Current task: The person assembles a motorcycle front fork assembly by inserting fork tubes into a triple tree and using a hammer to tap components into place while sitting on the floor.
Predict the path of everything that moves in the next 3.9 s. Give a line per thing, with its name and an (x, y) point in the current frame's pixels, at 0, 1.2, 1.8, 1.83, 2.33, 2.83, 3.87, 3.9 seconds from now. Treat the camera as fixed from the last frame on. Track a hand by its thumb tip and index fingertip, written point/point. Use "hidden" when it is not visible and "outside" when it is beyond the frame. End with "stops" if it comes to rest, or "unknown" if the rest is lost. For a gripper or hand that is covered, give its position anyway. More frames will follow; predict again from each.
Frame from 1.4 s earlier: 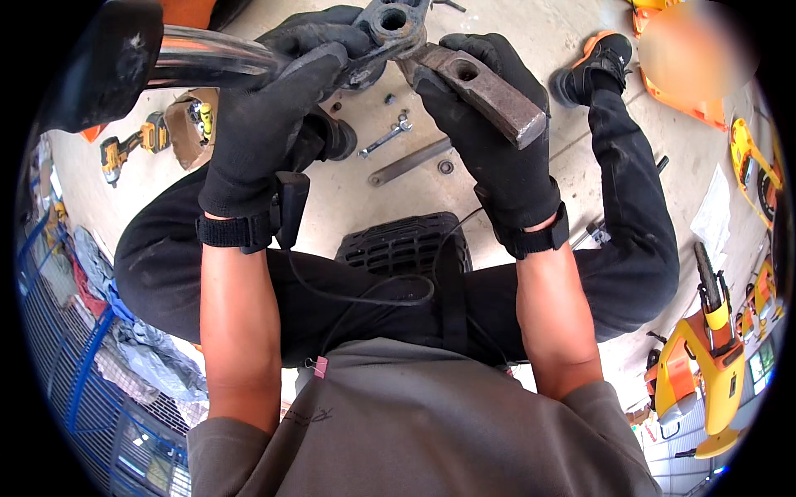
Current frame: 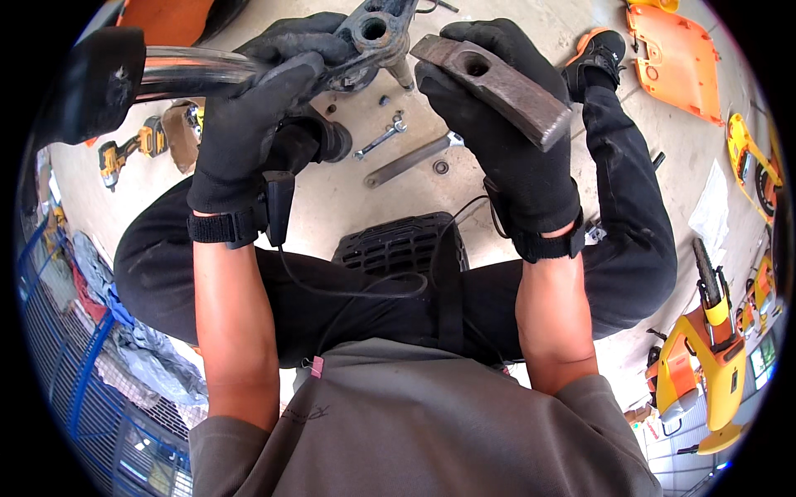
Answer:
rusty steel hammer: (495, 87) (490, 84) (482, 59) (484, 59) (494, 68) (495, 70) (448, 95) (452, 95)
left hand: (301, 84)/(313, 64) (312, 73)/(332, 50) (291, 66)/(313, 44) (291, 69)/(309, 48) (297, 73)/(326, 42) (300, 75)/(329, 54) (315, 72)/(334, 61) (314, 74)/(333, 63)

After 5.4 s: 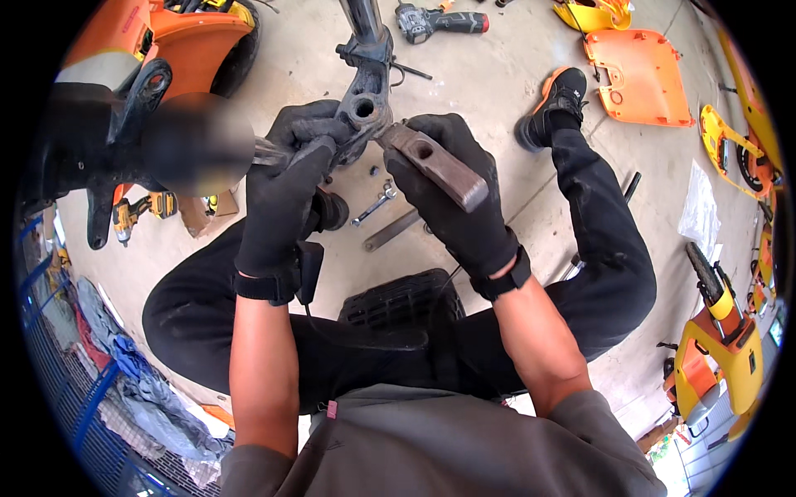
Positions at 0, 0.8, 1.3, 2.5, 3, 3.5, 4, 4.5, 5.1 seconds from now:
black and chrome front fork assembly: (357, 117) (358, 113) (361, 109) (360, 119) (357, 131) (356, 126) (361, 135) (368, 122) (364, 112)
rusty steel hammer: (435, 163) (431, 157) (436, 157) (450, 146) (449, 146) (449, 149) (454, 153) stops
left hand: (327, 142)/(339, 114) (335, 142)/(341, 114) (336, 142)/(341, 117) (327, 147)/(338, 122) (319, 153)/(333, 120) (316, 158)/(336, 136) (323, 164)/(343, 141) (330, 144)/(348, 127) (330, 138)/(345, 119)
right hand: (391, 161)/(405, 130) (388, 165)/(399, 135) (392, 167)/(400, 135) (401, 159)/(415, 132) (404, 161)/(418, 132) (405, 166)/(419, 134) (408, 167)/(420, 137) (406, 163)/(414, 143) (395, 157)/(404, 133)

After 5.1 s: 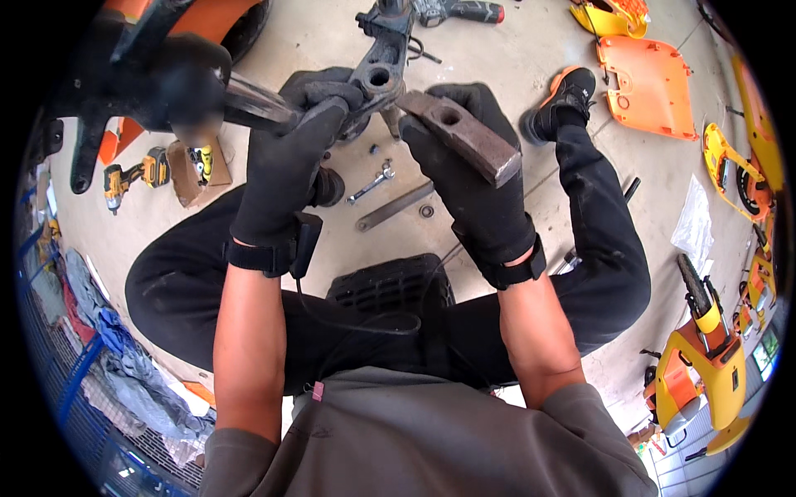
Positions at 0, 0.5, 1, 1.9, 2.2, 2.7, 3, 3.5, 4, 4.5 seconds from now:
black and chrome front fork assembly: (373, 84) (363, 90) (377, 117) (303, 87) (338, 72) (346, 70) (338, 72) stops
rusty steel hammer: (464, 133) (475, 108) outside (461, 98) (418, 127) (439, 120) (424, 117) (429, 128) (431, 127) (413, 116)
left hand: (336, 107)/(352, 90) (320, 115)/(342, 97) (310, 137)/(324, 111) (291, 70)/(297, 48) (315, 73)/(318, 38) (308, 61)/(314, 33) (302, 59)/(305, 33) (304, 52)/(307, 35) (302, 62)/(303, 33) (299, 75)/(305, 41)
right hand: (401, 132)/(412, 108) (433, 123)/(433, 102) (436, 2)/(417, 11) (454, 116)/(457, 98) (398, 155)/(407, 130) (396, 138)/(408, 115) (384, 134)/(396, 110) (382, 137)/(399, 116) (383, 136)/(389, 112) (372, 132)/(384, 111)

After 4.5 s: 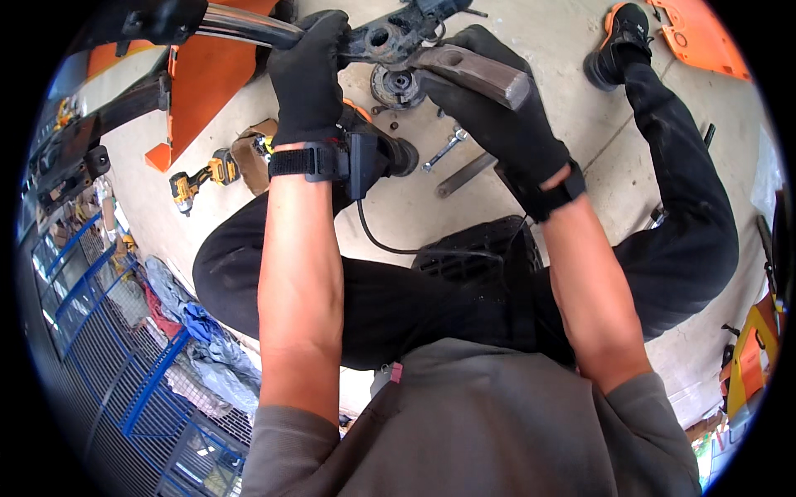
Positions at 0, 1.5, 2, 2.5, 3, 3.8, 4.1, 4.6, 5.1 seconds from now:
black and chrome front fork assembly: (377, 40) (400, 34) (412, 24) (375, 55) (159, 61) hidden (655, 357) (482, 68) (476, 74)
rusty steel hammer: (471, 71) (512, 106) (530, 139) stops
left hand: (343, 50)/(338, 17) (353, 45)/(359, 23) (369, 44)/(370, 22) (355, 93)/(357, 49) (123, 193)/(175, 104) (513, 232)/(661, 264) (522, 138)/(604, 179) (503, 93)/(536, 107) (502, 101)/(539, 115)
right hand: (425, 86)/(434, 63) (523, 106)/(542, 103) (479, 96)/(429, 113) (457, 73)/(430, 68) (663, 8)/outside unknown

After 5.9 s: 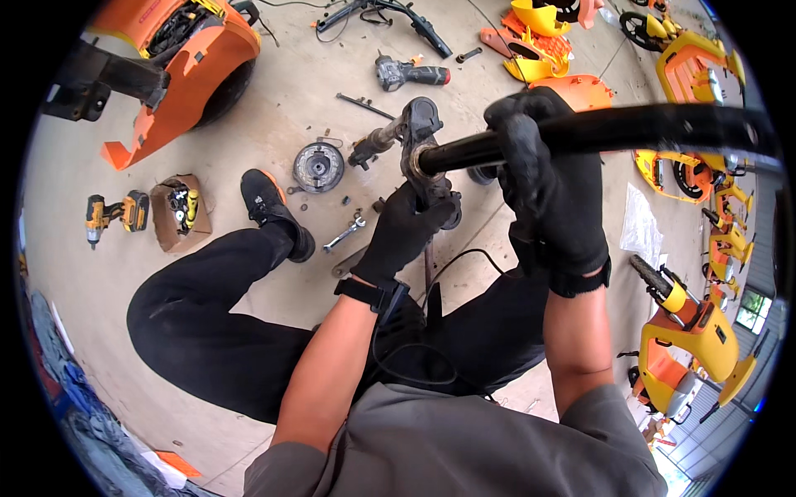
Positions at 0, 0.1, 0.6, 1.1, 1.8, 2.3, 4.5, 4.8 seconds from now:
black and chrome front fork assembly: (423, 159) (424, 161) (434, 165) (435, 159) (405, 148) (389, 148) (526, 67) (516, 78)
left hand: (450, 206)/(447, 193) (453, 209)/(452, 195) (460, 215)/(453, 196) (451, 213)/(449, 188) (432, 199)/(419, 163) (421, 189)/(421, 163) (507, 69)/(496, 39) (515, 97)/(506, 50)
right hand: (503, 116)/(495, 115) (510, 145)/(506, 111) (443, 213)/(452, 149) (435, 202)/(452, 139) (408, 195)/(417, 135) (404, 182)/(407, 130) (506, 95)/(496, 95) (487, 95)/(480, 85)

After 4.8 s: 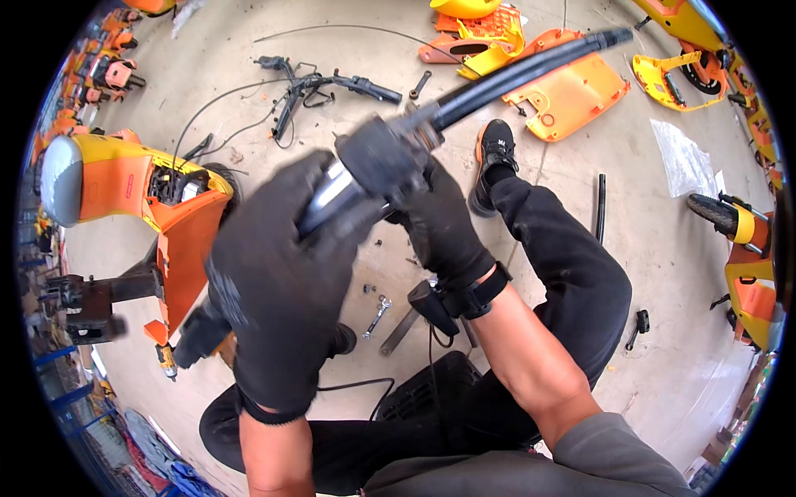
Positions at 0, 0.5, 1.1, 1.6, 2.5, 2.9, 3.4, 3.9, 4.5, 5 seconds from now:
black and chrome front fork assembly: (392, 152) (421, 219) (443, 241) (495, 246) (452, 218) (346, 238) (291, 269) (307, 262) (300, 254) (298, 264)
left hand: (360, 214)/(320, 168) (405, 369)/(369, 319) (410, 407)/(396, 386) (436, 415)/(438, 399) (417, 479)/(380, 434) outside/(115, 408) (236, 255)/(262, 194) (276, 216)/(275, 179) (220, 361)/(205, 332) (252, 313)/(254, 297)
right hand: (389, 177)/(387, 160) (366, 192)/(354, 171) (344, 165)/(344, 137) (396, 133)/(387, 97) (369, 134)/(335, 124) (252, 269)/(241, 230) (228, 294)/(224, 314) (264, 289)/(258, 299) (268, 278)/(271, 301) (279, 287)/(276, 315)

